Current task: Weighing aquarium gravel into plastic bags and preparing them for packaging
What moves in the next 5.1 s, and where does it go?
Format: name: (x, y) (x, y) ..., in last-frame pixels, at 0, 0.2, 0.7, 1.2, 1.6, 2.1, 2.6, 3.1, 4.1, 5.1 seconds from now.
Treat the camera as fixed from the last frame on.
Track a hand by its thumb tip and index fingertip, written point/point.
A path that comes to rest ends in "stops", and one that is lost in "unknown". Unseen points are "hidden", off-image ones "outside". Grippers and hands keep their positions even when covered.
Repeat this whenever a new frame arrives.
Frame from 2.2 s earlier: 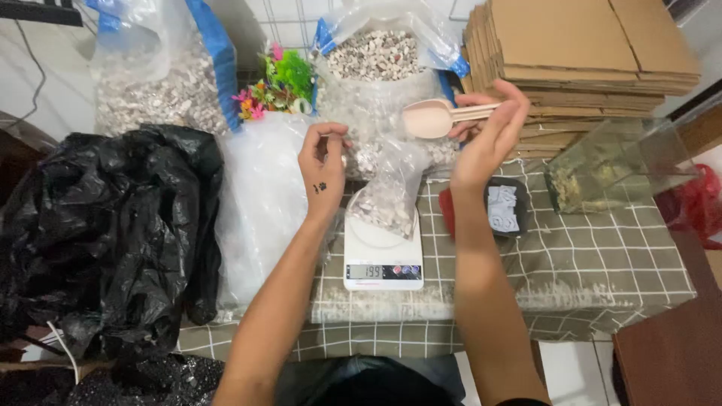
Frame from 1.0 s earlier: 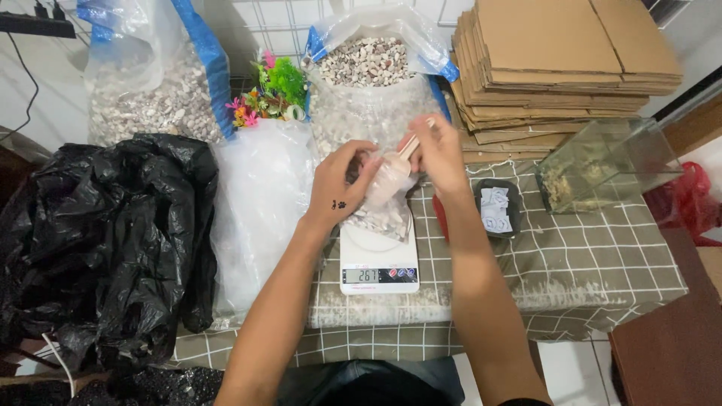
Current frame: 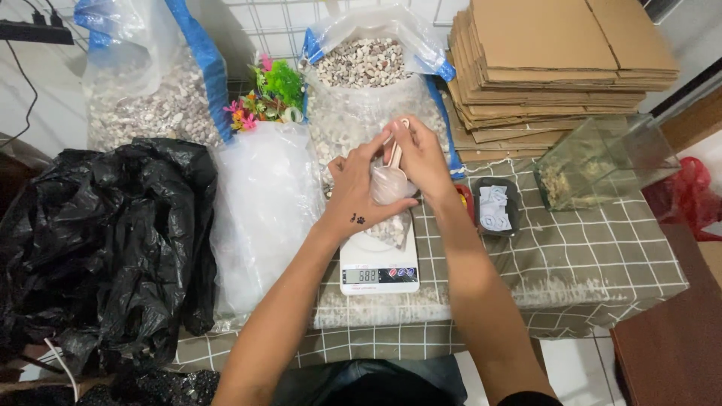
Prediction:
pale pink plastic scoop: (390, 177) (388, 170) (424, 137) (444, 123) (443, 123) (399, 61) (448, 114) (398, 167) (393, 173) (436, 121)
small clear plastic bag of gravel: (386, 208) (385, 202) (384, 193) (381, 194) (381, 194) (381, 194) (381, 194) (385, 196) (385, 205) (383, 192)
left hand: (418, 208)/(386, 132) (414, 195)/(376, 129) (371, 152)/(371, 136) (338, 136)/(337, 119) (335, 136)/(337, 122) (339, 135)/(343, 123) (372, 152)/(373, 135) (378, 155)/(380, 151) (414, 193)/(390, 133) (339, 141)/(346, 129)
right hand: (396, 121)/(383, 129) (408, 118)/(396, 122) (474, 108)/(462, 108) (506, 108)/(496, 107) (505, 107)/(493, 109) (403, 77)/(397, 59) (530, 106)/(505, 92) (432, 111)/(410, 121) (403, 121)/(391, 137) (502, 108)/(478, 109)

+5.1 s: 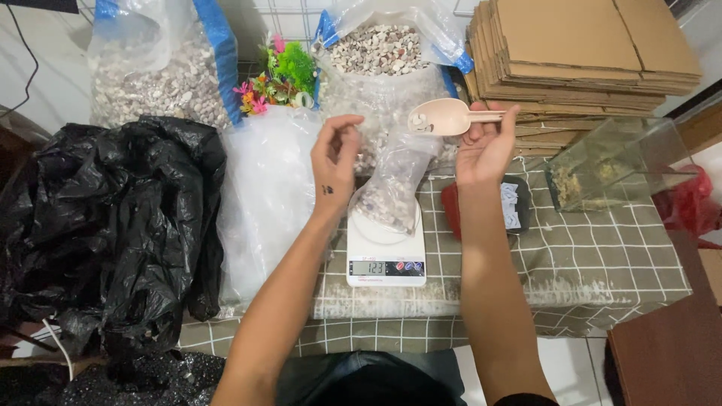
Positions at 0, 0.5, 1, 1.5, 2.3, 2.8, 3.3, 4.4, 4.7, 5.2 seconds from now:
pale pink plastic scoop: (450, 116) (454, 104) (429, 40) (456, 108) (426, 151) (414, 163) (409, 169) (463, 124) (473, 119) (479, 118)
left hand: (354, 132)/(361, 119) (337, 126)/(346, 117) (336, 124)/(346, 118) (365, 137)/(373, 129) (399, 152)/(399, 140) (425, 210)/(414, 141) (432, 205)/(407, 150) (370, 135)/(376, 124) (362, 131)/(369, 123) (398, 149)/(397, 125)
right hand: (519, 106)/(494, 106) (524, 107)/(499, 104) (451, 48)/(443, 24) (534, 98)/(512, 82) (475, 100)/(449, 102) (449, 103)/(426, 114) (434, 111)/(414, 123) (526, 106)/(507, 102) (550, 107)/(526, 101) (558, 109)/(532, 104)

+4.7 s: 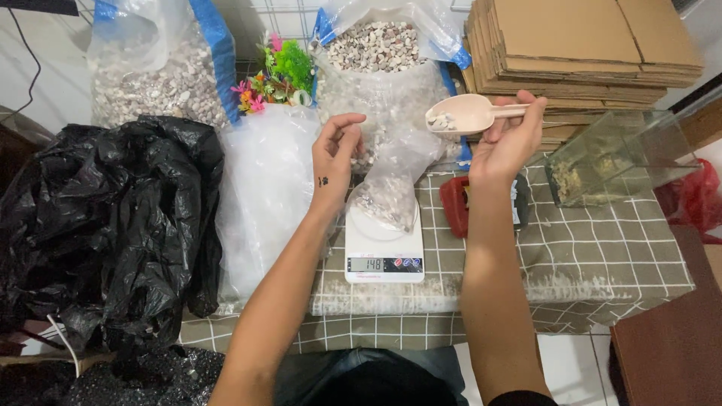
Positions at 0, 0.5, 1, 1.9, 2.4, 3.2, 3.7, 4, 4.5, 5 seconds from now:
pale pink plastic scoop: (469, 114) (475, 113) (477, 114) (478, 113) (478, 115) (473, 115) (466, 115) (440, 56) (459, 86) (480, 127)
small clear plastic bag of gravel: (391, 184) (391, 184) (397, 186) (389, 158) (395, 185) (399, 194) stops
left hand: (357, 127)/(364, 118) (393, 145)/(392, 121) (382, 155)/(389, 120) (396, 147)/(369, 108) (385, 148)/(394, 141) (344, 123)/(359, 120) (342, 126)/(353, 120) (358, 134)/(360, 117) (352, 130)/(363, 120) (369, 137)/(379, 127)
right hand: (546, 100)/(522, 95) (554, 102)/(529, 98) (556, 103)/(531, 98) (553, 103)/(529, 97) (553, 104)/(527, 99) (548, 103)/(523, 97) (540, 103)/(516, 99) (496, 66)/(488, 56) (528, 80)/(510, 64) (563, 105)/(534, 93)

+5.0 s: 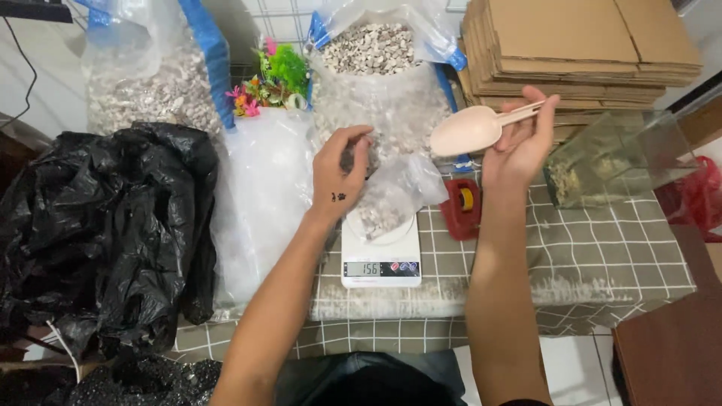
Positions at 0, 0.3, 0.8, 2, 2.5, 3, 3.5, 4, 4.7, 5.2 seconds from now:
pale pink plastic scoop: (476, 127) (461, 152) (436, 146) (411, 170) (408, 167) (445, 137) (470, 125) (468, 125) (455, 125) (470, 119)
left hand: (362, 139)/(373, 128) (394, 176)/(401, 149) (394, 161)/(405, 142) (423, 233)/(416, 135) (425, 213)/(416, 133) (381, 140)/(382, 125) (341, 127)/(362, 129) (332, 125)/(354, 129) (320, 122)/(344, 125) (344, 127)/(355, 126)
right hand: (560, 104)/(530, 93) (517, 98)/(488, 98) (501, 102)/(475, 98) (449, 114)/(424, 121) (431, 119)/(414, 126) (505, 109)/(488, 106) (550, 113)/(527, 106) (551, 114)/(525, 106) (539, 110)/(515, 104) (555, 115)/(533, 105)

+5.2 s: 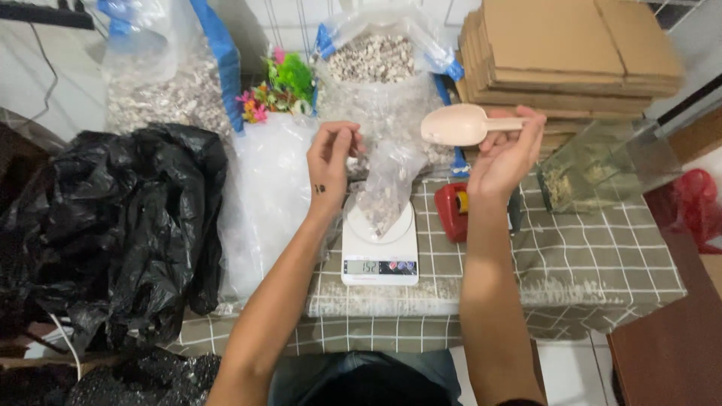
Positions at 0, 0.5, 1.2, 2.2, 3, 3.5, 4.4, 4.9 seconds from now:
pale pink plastic scoop: (465, 124) (482, 137) (429, 91) (436, 157) (457, 158) (417, 175) (459, 170) (494, 156)
left hand: (346, 128)/(357, 128) (384, 156)/(387, 143) (376, 142)/(376, 128) (364, 167)/(370, 142) (401, 191)/(415, 160) (399, 189)/(395, 161) (369, 188)/(354, 153) (357, 153)/(355, 136)
right hand: (544, 121)/(524, 111) (574, 138)/(547, 127) (482, 76)/(466, 63) (498, 125)/(475, 122) (533, 137)/(511, 126) (459, 145)/(438, 146) (533, 153)/(513, 148) (583, 156)/(560, 146)

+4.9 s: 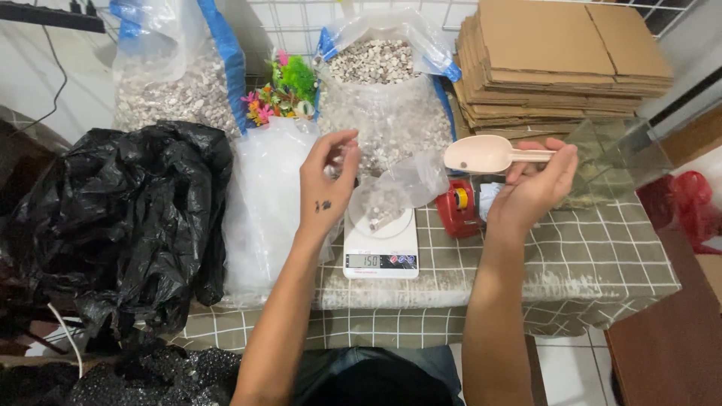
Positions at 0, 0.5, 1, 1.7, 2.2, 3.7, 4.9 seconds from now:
pale pink plastic scoop: (491, 155) (429, 49) (415, 115) (365, 3) outside (376, 19) hidden
small clear plastic bag of gravel: (399, 192) (399, 192) (399, 192) (399, 192) (399, 192) (399, 192) (372, 168)
left hand: (359, 150)/(357, 134) (359, 134)/(364, 122) (377, 142)/(374, 87) (353, 28)/(360, 20) (357, 17)/(365, 13) (399, 154)/(402, 136) (365, 158)/(366, 147)
right hand: (576, 153)/(554, 145) (458, 38)/(443, 35) (452, 58)/(441, 43) (375, 22)/outside (381, 11)/outside (422, 150)/(409, 141) (385, 155)/(383, 159)

